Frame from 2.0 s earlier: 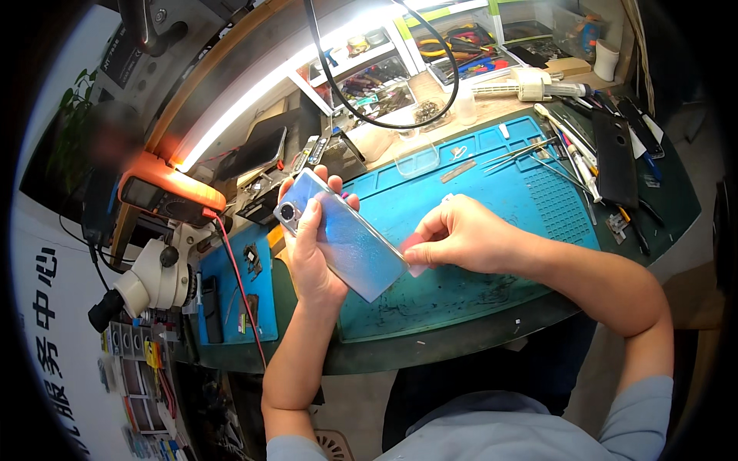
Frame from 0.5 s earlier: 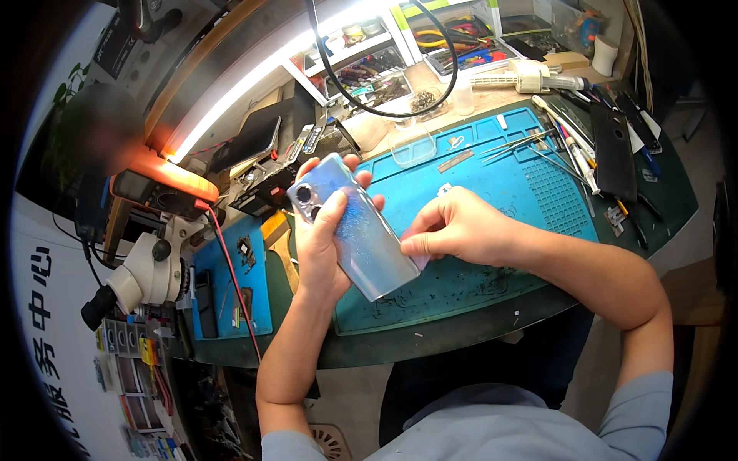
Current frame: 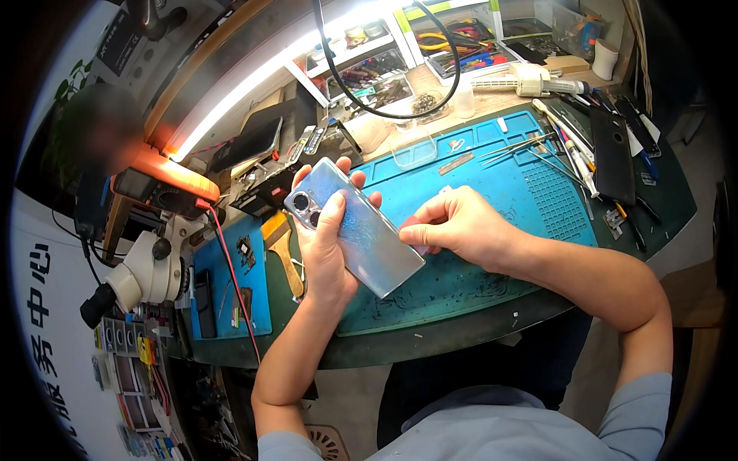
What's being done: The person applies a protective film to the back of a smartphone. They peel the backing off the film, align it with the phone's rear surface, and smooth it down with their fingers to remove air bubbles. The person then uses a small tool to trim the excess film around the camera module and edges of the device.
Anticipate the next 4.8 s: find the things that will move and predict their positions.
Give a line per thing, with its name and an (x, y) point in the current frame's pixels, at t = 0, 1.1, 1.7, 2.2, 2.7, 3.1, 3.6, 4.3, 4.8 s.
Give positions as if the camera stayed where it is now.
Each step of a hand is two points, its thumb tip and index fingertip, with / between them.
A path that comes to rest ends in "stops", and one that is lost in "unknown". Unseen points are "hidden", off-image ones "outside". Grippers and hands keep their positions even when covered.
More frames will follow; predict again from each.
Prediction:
silver-blue smartphone: (354, 228) (357, 229) (368, 239) (368, 233) (372, 244) (370, 239) (372, 242) (374, 244) (381, 244)
thin pink plastic card: (419, 243) (418, 238) (424, 263) (432, 237) (426, 249) (418, 243) (416, 239) (415, 237) (412, 228)
left hand: (342, 197)/(309, 167) (346, 201)/(316, 165) (373, 209)/(350, 168) (361, 201)/(338, 167) (374, 218)/(356, 174) (365, 211)/(346, 171) (364, 212)/(338, 178) (373, 216)/(351, 175) (374, 215)/(346, 178)
right hand: (402, 236)/(400, 238) (404, 239)/(401, 240) (408, 256)/(410, 256) (417, 227)/(417, 230) (414, 245)/(414, 245) (405, 242)/(409, 244) (403, 235)/(405, 236) (402, 235)/(404, 238) (400, 223)/(400, 227)

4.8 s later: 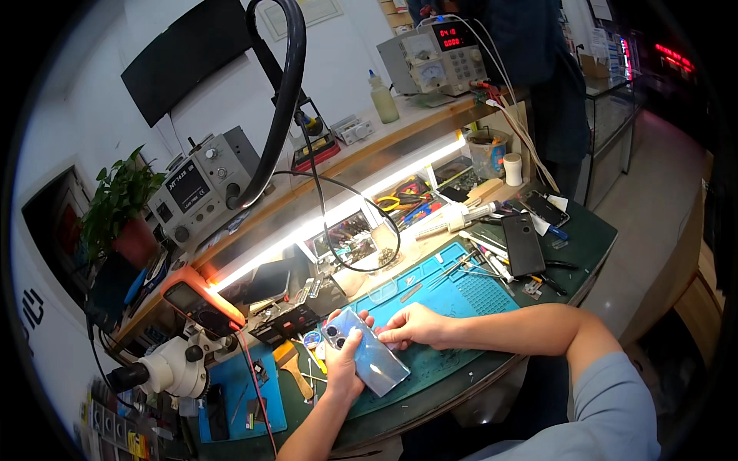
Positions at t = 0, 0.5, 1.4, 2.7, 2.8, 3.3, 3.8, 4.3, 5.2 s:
left hand: (361, 332)/(339, 312) (356, 330)/(338, 312) (340, 328)/(338, 314) (346, 326)/(336, 313) (347, 325)/(336, 314) (358, 324)/(350, 309) (354, 324)/(344, 310) (350, 324)/(338, 310) (356, 322)/(347, 309)
right hand: (379, 337)/(379, 341) (377, 339)/(377, 341) (378, 343)/(378, 344) (381, 341)/(380, 344) (381, 341)/(380, 344) (386, 343)/(385, 343) (381, 337)/(383, 340) (378, 330)/(378, 333) (382, 323)/(382, 326)

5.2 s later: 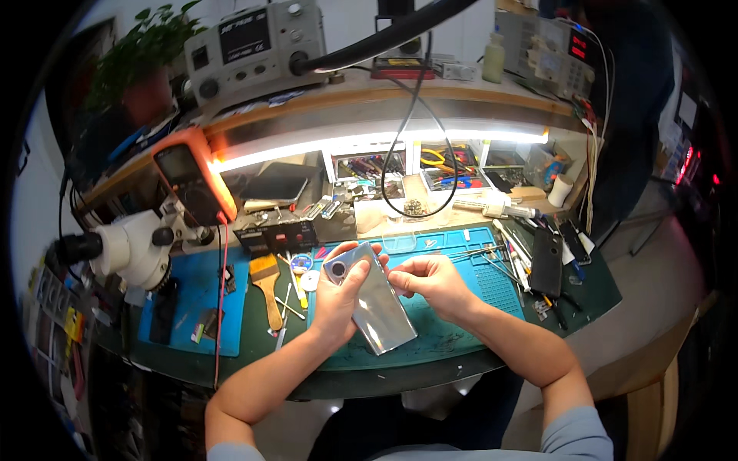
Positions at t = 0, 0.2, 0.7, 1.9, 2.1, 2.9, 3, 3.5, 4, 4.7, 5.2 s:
silver-blue smartphone: (371, 300) (376, 306) (378, 300) (380, 305) (379, 305) (379, 303) (376, 303) (368, 303) (363, 313) stops
thin pink plastic card: (398, 286) (403, 286) (395, 276) (401, 279) (401, 279) (398, 273) (394, 275) (386, 280) (392, 304) (389, 301) (386, 292)
clear squeeze bottle: (443, 206) (443, 206) (454, 206) (416, 263) (416, 264) (472, 207) (461, 199) hidden hidden hidden hidden
left hand: (369, 264)/(360, 246) (366, 265)/(362, 250) (345, 253)/(359, 247) (351, 259)/(372, 260) (352, 258)/(373, 259) (344, 254)/(372, 255) (341, 254)/(368, 256) (340, 251)/(350, 245) (353, 261)/(364, 257) (361, 266)/(360, 255) (355, 262)/(356, 252)
right hand: (394, 277)/(390, 279) (398, 275)/(398, 285) (442, 215)/(455, 195) (429, 269)/(403, 257) (431, 271)/(403, 259) (466, 214)/(477, 196) (452, 208)/(462, 188) (425, 241)/(431, 234) (384, 304)/(384, 304) (381, 299)/(382, 303) (381, 287)/(379, 291)

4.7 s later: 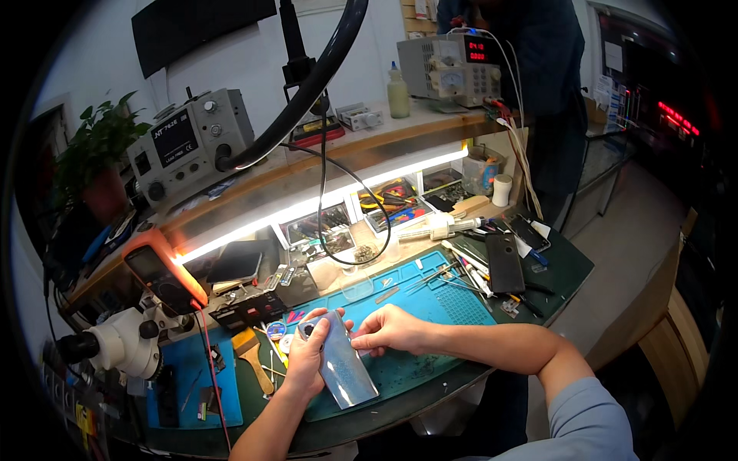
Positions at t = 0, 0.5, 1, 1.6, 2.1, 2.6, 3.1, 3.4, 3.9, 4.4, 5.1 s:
silver-blue smartphone: (340, 361) (340, 357) (343, 356) (347, 354) (348, 354) (349, 354) (352, 349) (359, 359) (361, 355) (361, 362) (366, 362)
thin pink plastic card: (361, 345) (355, 337) (361, 333) (361, 328) (360, 328) (364, 324) (364, 320) (370, 323) (362, 318) (363, 323) (370, 323)
clear squeeze bottle: hidden hidden (390, 243) (390, 243) (390, 243) (390, 243) (394, 245) (396, 246) (400, 248) (365, 304) (351, 313)
left hand: (325, 320)/(324, 310) (319, 318)/(319, 308) (326, 318)/(327, 308) (328, 317)/(328, 305) (328, 317)/(327, 306) (334, 317)/(332, 304) (331, 315)/(331, 302) (331, 321)/(338, 312) (331, 324)/(344, 320) (332, 327)/(344, 323) (338, 327)/(351, 322)
right hand: (353, 345)/(356, 347) (348, 334)/(349, 338) (353, 331)/(354, 334) (354, 325)/(352, 328) (352, 323)/(353, 328) (354, 322)/(351, 321) (356, 313)/(352, 317) (366, 313)/(376, 321) (398, 248)/(407, 227) (399, 303)/(382, 281) (392, 304)/(369, 298)

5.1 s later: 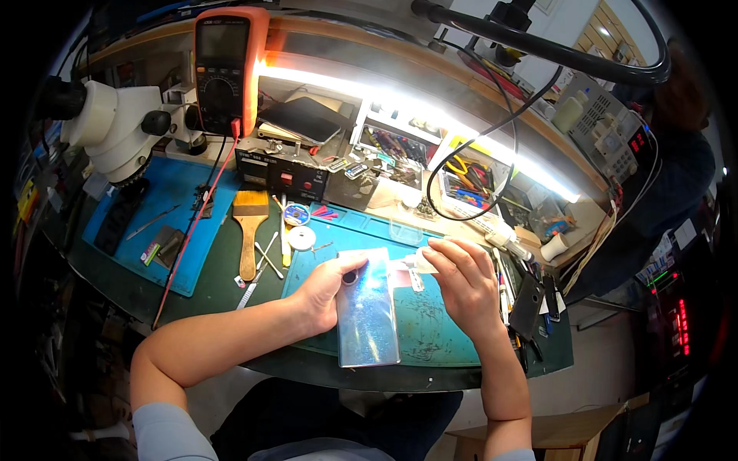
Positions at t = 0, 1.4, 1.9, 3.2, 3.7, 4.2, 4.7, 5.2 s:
silver-blue smartphone: (367, 308) (367, 300) (361, 309) (361, 315) (364, 315) (368, 307) (344, 266) (415, 238)
thin pink plastic card: (399, 274) (398, 268) (402, 286) (402, 291) (403, 289) (405, 281) (363, 227) (370, 244)
clear squeeze bottle: (431, 262) (462, 213) hidden hidden hidden hidden hidden hidden
left hand: (365, 256)/(379, 259) (365, 247)/(377, 241) (373, 258)/(385, 251) (385, 261)/(390, 261) (385, 262)/(389, 260) (385, 261)/(388, 249) (323, 213)/(346, 214) (333, 207)/(361, 223)
right hand: (441, 273)/(430, 253) (458, 223)/(480, 207) (400, 283)/(395, 288) (399, 283)/(392, 288) (400, 281)/(394, 288) (404, 270)/(393, 273) (348, 308)/(350, 270) (465, 241)/(441, 240)

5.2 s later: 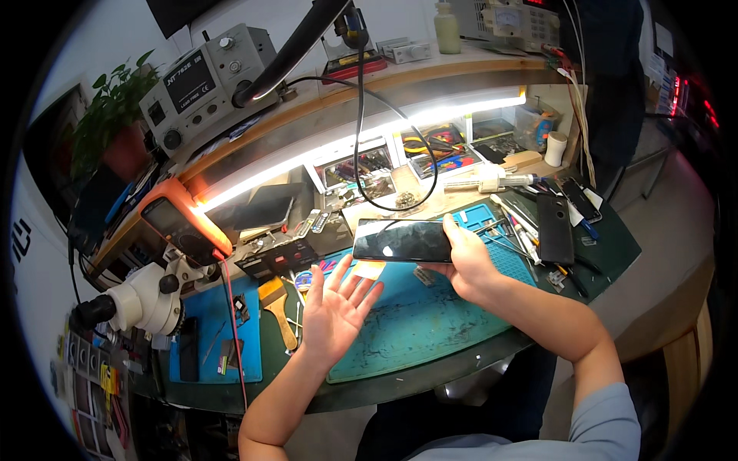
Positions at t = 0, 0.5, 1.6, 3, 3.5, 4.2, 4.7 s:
silver-blue smartphone: (404, 241) (370, 273) (369, 321) (367, 330) (369, 333) (371, 340) (359, 312)
thin pink plastic card: (369, 270) (349, 250) (398, 289) (403, 300) (407, 300) (418, 305) (405, 273)
left hand: (313, 266)/(352, 258) (313, 273)/(375, 269) (373, 303)/(369, 266) (383, 305)/(379, 279) (385, 310)/(381, 282) (390, 317)/(390, 291) (381, 290)/(358, 253)
right hand: (447, 215)/(428, 227) (400, 296)/(388, 275) (393, 283)/(390, 286) (395, 291)/(393, 295) (398, 293)/(397, 297) (406, 302)/(410, 299) (398, 283)/(399, 288)

